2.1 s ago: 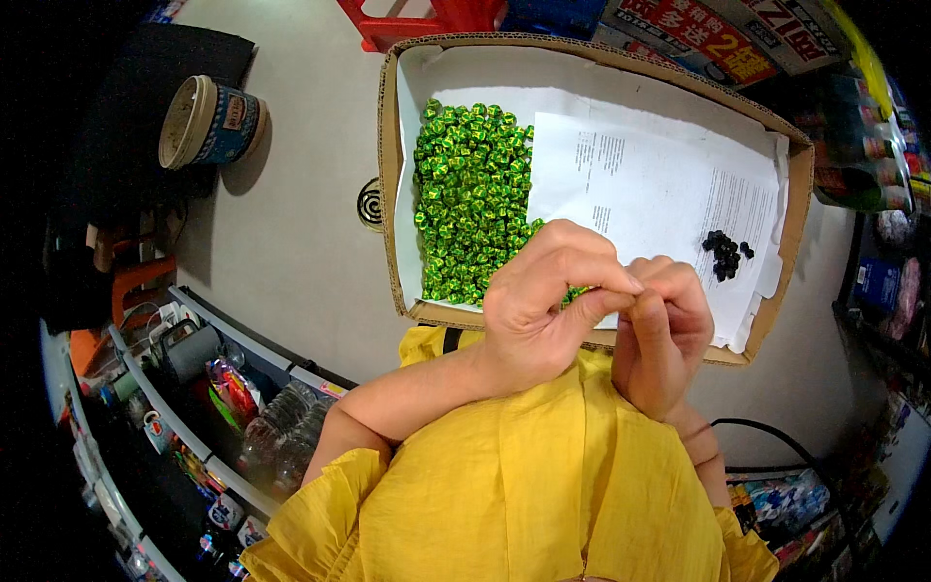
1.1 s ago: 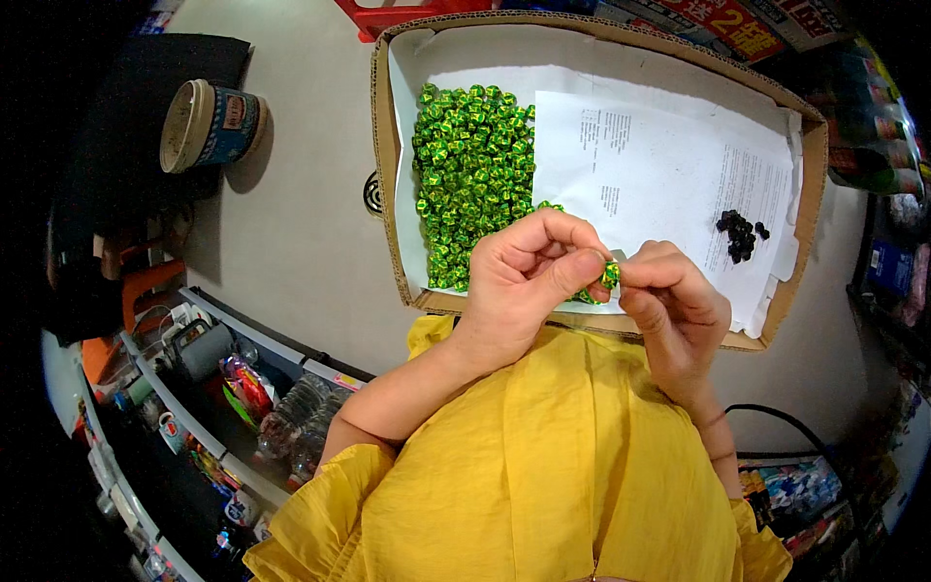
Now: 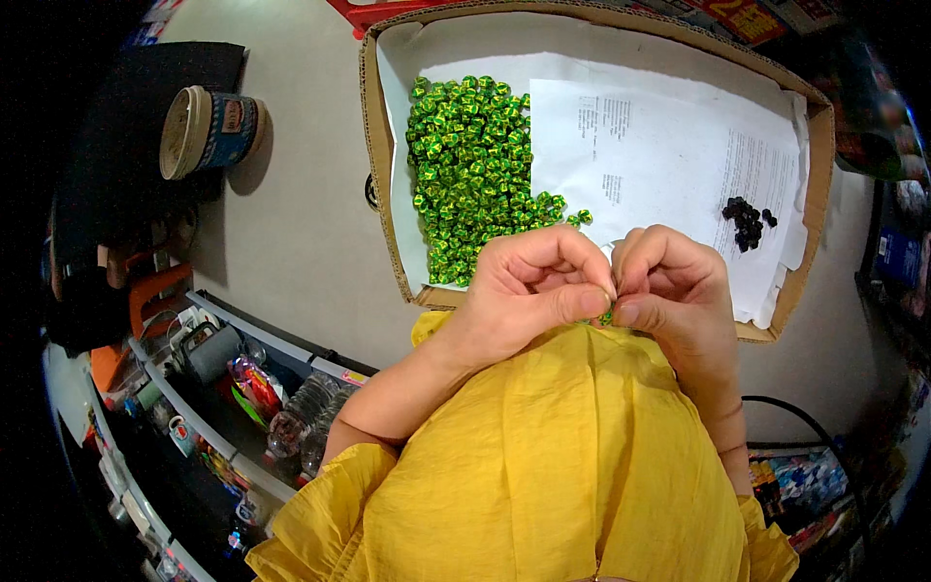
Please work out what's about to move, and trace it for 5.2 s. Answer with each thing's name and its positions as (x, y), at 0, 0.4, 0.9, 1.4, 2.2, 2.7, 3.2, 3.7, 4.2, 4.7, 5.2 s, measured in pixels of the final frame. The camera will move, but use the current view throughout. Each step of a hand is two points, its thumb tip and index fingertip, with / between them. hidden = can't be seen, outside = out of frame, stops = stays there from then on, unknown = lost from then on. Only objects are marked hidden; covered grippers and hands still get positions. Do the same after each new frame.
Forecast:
green foil-wrapped ball: (608, 313) (603, 317) (614, 298) (627, 307) (613, 309) (613, 297) (475, 154) hidden hidden hidden hidden
green and silver foil wrapper: hidden (615, 254) (615, 254) (615, 254) (615, 254) (615, 254) (621, 259) (633, 259) (624, 272) (634, 268) (636, 264)
left hand: (594, 292)/(601, 280) (599, 294)/(584, 220) (597, 292)/(575, 229) (605, 315)/(590, 239) (607, 325)/(591, 243) (598, 313)/(601, 261) (482, 178)/(481, 171) (624, 269)/(621, 241) (611, 255)/(607, 234) (626, 251)/(616, 224) (627, 265)/(621, 220)
right hand: (609, 316)/(628, 293) (603, 319)/(606, 282) (604, 322)/(624, 287) (607, 322)/(636, 295) (605, 314)/(622, 303) (597, 317)/(613, 291) (653, 257)/(662, 239) (643, 266)/(647, 261) (728, 226)/(737, 219) (656, 282)/(663, 270) (638, 282)/(650, 269)

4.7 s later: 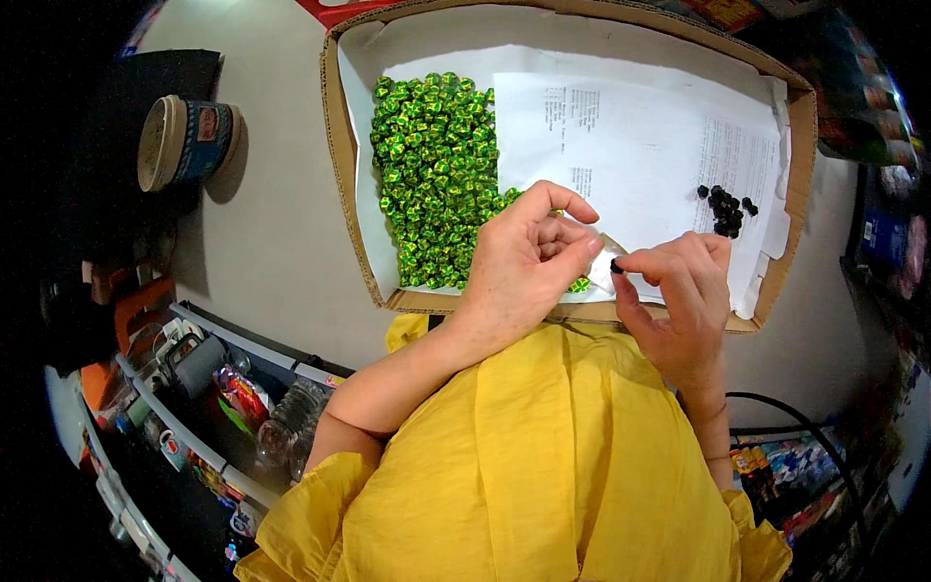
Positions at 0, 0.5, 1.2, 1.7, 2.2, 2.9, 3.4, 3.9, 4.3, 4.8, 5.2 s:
green and silver foil wrapper: (605, 263) (607, 259) (610, 274) (606, 273) (607, 281) (615, 280) (617, 286) (621, 288) (611, 291) (602, 286) (600, 284)
small black pellet: (617, 265) (606, 260) (607, 267) (608, 270) (604, 276) (610, 288) (616, 296) (621, 294) (604, 289) hidden hidden
left hand: (597, 246)/(586, 218) (598, 260)/(590, 214) (597, 271)/(587, 205) (595, 270)/(586, 212) (595, 280)/(585, 219) (601, 291)/(592, 232) (605, 295)/(593, 242) (608, 310)/(608, 252) (601, 312)/(593, 244) (593, 311)/(590, 246) (586, 298)/(579, 237)
right hand: (630, 276)/(636, 263) (611, 277)/(622, 263) (637, 290)/(650, 279) (618, 282)/(628, 268) (623, 308)/(628, 288) (634, 306)/(660, 281) (620, 317)/(636, 302) (619, 310)/(644, 301) (626, 288)/(647, 275) (614, 298)/(625, 283) (635, 324)/(623, 299)

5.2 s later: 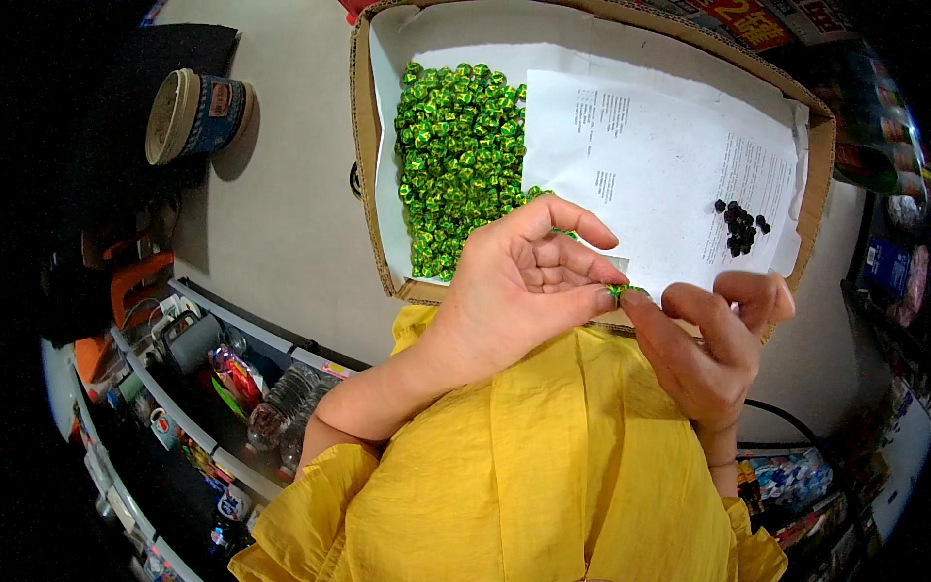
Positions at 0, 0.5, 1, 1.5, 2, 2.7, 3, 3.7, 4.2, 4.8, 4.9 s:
green and silver foil wrapper: (623, 291) (634, 272) (633, 278) (636, 284) (647, 304) (642, 266) (642, 273) (621, 286) (620, 280) (622, 274) (627, 281)
left hand: (604, 303)/(602, 242) (612, 283)/(594, 225) (609, 294)/(599, 233) (606, 298)/(593, 229) (596, 320)/(618, 312) (616, 290)/(595, 209) (618, 294)/(592, 219) (607, 295)/(569, 200) (603, 311)/(610, 219) (604, 295)/(578, 221) (608, 303)/(594, 231)
right hand: (649, 333)/(641, 307) (645, 315)/(665, 281) (656, 275)/(650, 281) (661, 281)/(650, 286) (644, 300)/(640, 298) (634, 280)/(652, 260) (636, 279)/(651, 264) (635, 305)/(642, 280) (631, 290)/(648, 291) (619, 286)/(632, 257) (628, 289)/(638, 263)

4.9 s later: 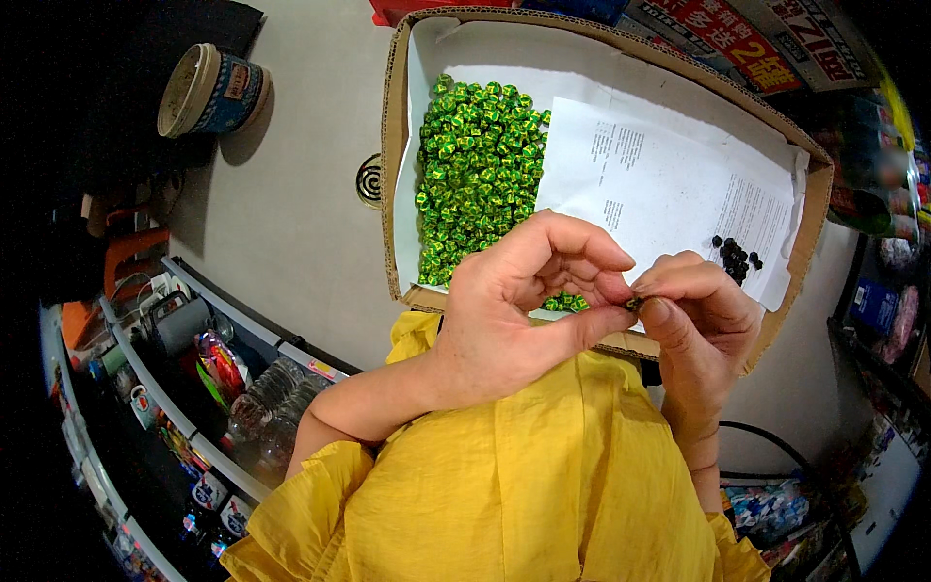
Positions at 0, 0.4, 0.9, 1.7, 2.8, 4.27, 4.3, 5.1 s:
green and silver foil wrapper: (636, 304) (630, 309) (635, 331) (640, 328) (626, 341) (604, 320) (603, 321) (613, 315)
left hand: (616, 323)/(612, 256) (603, 319)/(623, 265) (617, 332)/(630, 310) (609, 318)/(618, 307) (615, 342)/(621, 323) (591, 310)/(580, 248) (589, 311)/(580, 248) (600, 321)/(590, 250)
right hand: (636, 312)/(647, 289) (633, 323)/(642, 306) (629, 349)/(643, 330) (627, 339)/(644, 311) (631, 333)/(631, 319) (602, 333)/(612, 304) (603, 334)/(614, 305) (612, 326)/(630, 292)

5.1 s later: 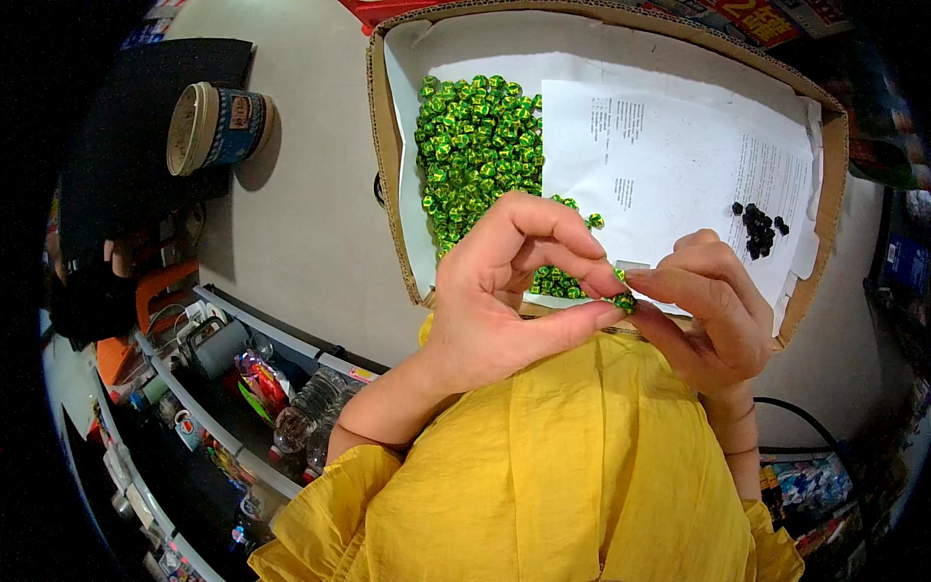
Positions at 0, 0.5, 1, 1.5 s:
left hand: (610, 310)/(588, 237) (617, 337)/(596, 224) (608, 300)/(596, 267) (590, 338)/(602, 332)
right hand: (627, 313)/(637, 277) (631, 312)/(637, 287) (623, 295)/(648, 268) (618, 332)/(632, 294)

